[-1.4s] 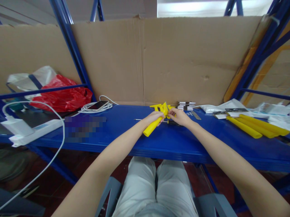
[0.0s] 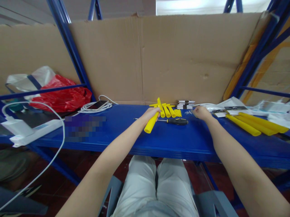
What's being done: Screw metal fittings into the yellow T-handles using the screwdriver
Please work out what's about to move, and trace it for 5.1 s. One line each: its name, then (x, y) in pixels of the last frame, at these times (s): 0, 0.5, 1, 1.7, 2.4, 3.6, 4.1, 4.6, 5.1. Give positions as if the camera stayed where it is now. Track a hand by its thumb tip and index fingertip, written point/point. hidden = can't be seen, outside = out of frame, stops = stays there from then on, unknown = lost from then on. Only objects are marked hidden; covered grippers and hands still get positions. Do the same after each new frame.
yellow plastic T-handle: (153, 120) (153, 120) (153, 120) (180, 115) (160, 111) (144, 117) stops
left hand: (160, 111)/(161, 112) (160, 111)/(161, 112) (160, 112)/(161, 112) (186, 109)/(187, 110) (166, 105)/(165, 99) (147, 110)/(145, 105) stops
right hand: (193, 111)/(193, 113) (190, 113)/(185, 113) (192, 114)/(189, 114) (193, 112)/(190, 111) (187, 115)/(182, 113) (188, 112)/(184, 111) (189, 112)/(185, 110) (191, 112)/(187, 110) (177, 119)/(178, 120)

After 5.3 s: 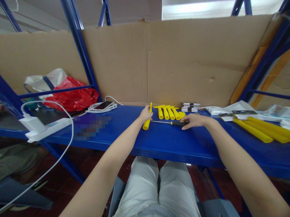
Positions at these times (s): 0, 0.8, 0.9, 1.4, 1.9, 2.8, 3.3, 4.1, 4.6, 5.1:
black and yellow screwdriver: (172, 123) (181, 109) (182, 108) (182, 107) (182, 108) (181, 108) (182, 108) (181, 110) stops
right hand: (182, 128)/(179, 124) (198, 109)/(194, 106) (199, 109)/(196, 106) (196, 110)/(195, 107) (195, 110)/(194, 108) (195, 110)/(194, 108) (195, 111)/(194, 108) (194, 114)/(192, 112) (192, 115)/(192, 112) (193, 114)/(194, 109)

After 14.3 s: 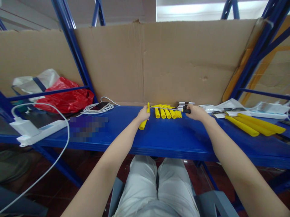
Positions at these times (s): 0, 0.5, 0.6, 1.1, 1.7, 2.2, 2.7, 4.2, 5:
yellow plastic T-handle: (145, 119) (145, 119) (145, 119) (145, 120) (145, 120) (145, 120) (145, 120) (146, 118) (156, 120)
black and yellow screwdriver: (177, 110) (177, 110) (177, 110) (177, 110) (177, 110) (177, 110) (177, 110) (174, 117) (168, 121)
left hand: (148, 114)/(149, 108) (148, 114)/(149, 108) (148, 114)/(149, 108) (148, 114)/(149, 108) (148, 114)/(149, 108) (148, 114)/(148, 108) (148, 114)/(149, 108) (149, 111)/(151, 103) (161, 117)/(166, 109)
right hand: (187, 113)/(186, 110) (187, 112)/(186, 109) (187, 112)/(187, 108) (187, 113)/(186, 111) (186, 113)/(186, 112) (187, 113)/(186, 110) (186, 114)/(185, 111) (182, 119)/(181, 118) (168, 113)/(167, 113)

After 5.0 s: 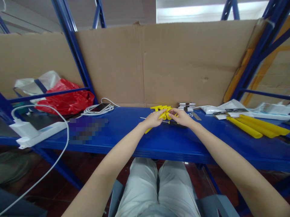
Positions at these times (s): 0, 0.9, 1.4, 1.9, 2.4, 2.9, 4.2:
left hand: (161, 119)/(167, 110) (163, 119)/(169, 110) (161, 112)/(161, 102) (157, 110)/(156, 103) stops
right hand: (168, 114)/(167, 114) (171, 113)/(171, 115) (179, 110)/(178, 111) (195, 116)/(193, 118) (195, 116)/(193, 117) (194, 117)/(193, 117) (203, 107)/(201, 108)

